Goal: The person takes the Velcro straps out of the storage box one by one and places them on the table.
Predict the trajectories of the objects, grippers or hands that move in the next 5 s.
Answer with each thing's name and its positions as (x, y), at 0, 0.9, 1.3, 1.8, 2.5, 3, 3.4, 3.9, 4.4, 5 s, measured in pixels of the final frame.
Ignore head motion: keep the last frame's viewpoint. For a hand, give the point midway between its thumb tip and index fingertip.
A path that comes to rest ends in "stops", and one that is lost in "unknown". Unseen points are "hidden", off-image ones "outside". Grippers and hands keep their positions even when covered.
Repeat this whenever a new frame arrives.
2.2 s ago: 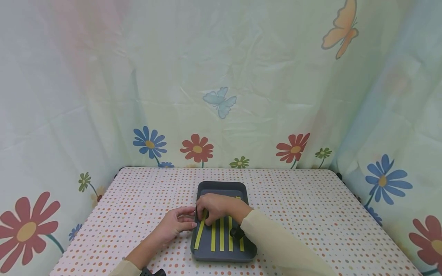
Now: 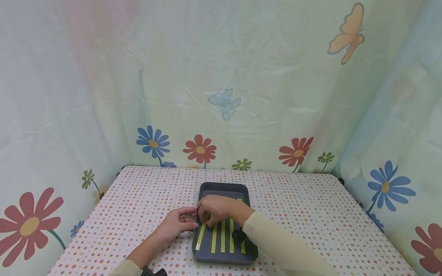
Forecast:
yellow Velcro strap: (204, 223) (204, 223) (205, 221) (205, 220) (220, 213) (231, 209) (236, 207) (237, 205) (237, 204) (238, 201)
right hand: (215, 225) (215, 225) (214, 224) (215, 221) (230, 214) (242, 210) (245, 209) (246, 207) (246, 205) (245, 197)

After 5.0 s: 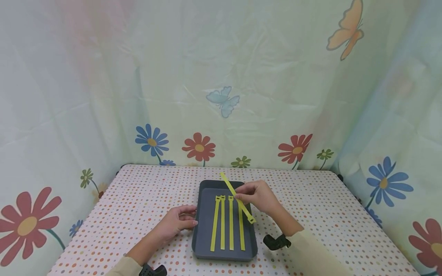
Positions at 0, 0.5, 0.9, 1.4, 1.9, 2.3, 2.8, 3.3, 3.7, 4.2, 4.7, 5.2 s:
yellow Velcro strap: (238, 199) (236, 197) (236, 198) (237, 201) (238, 203) (241, 206) (248, 208) (255, 209) (261, 211) (265, 214) (268, 219) (269, 220)
right hand: (244, 195) (245, 193) (246, 192) (247, 193) (248, 195) (251, 197) (257, 199) (264, 200) (270, 201) (275, 205) (277, 209) (278, 212)

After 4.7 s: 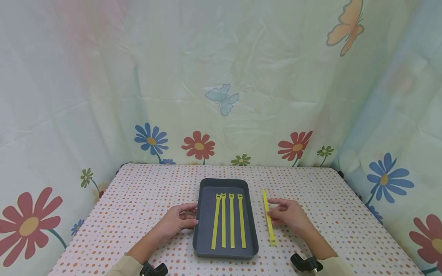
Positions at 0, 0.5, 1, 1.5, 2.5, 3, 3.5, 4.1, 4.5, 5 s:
right hand: (277, 207) (279, 210) (278, 211) (277, 212) (278, 211) (273, 203) (260, 198) (245, 195) (236, 199) (226, 209)

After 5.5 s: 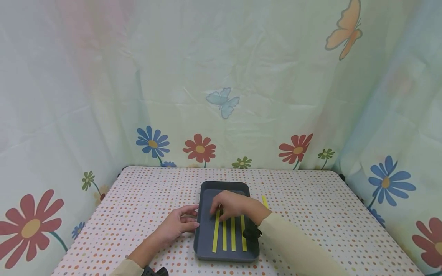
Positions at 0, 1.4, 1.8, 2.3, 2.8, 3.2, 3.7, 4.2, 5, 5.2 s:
yellow Velcro strap: (216, 225) (209, 221) (209, 220) (208, 220) (209, 219) (215, 217) (223, 218) (226, 215) (230, 211) (233, 210)
right hand: (224, 218) (219, 221) (218, 221) (218, 221) (218, 220) (225, 218) (231, 218) (234, 215) (237, 205) (240, 203)

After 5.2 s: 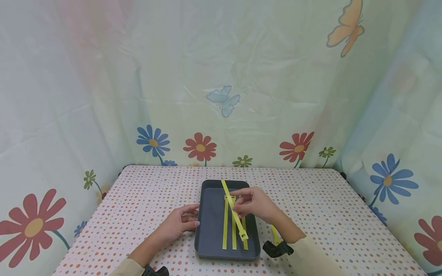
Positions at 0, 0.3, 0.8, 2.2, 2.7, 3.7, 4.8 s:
yellow Velcro strap: (233, 209) (237, 209) (244, 210) (274, 217) (279, 218) stops
right hand: (240, 202) (244, 202) (252, 203) (282, 208) (289, 212) stops

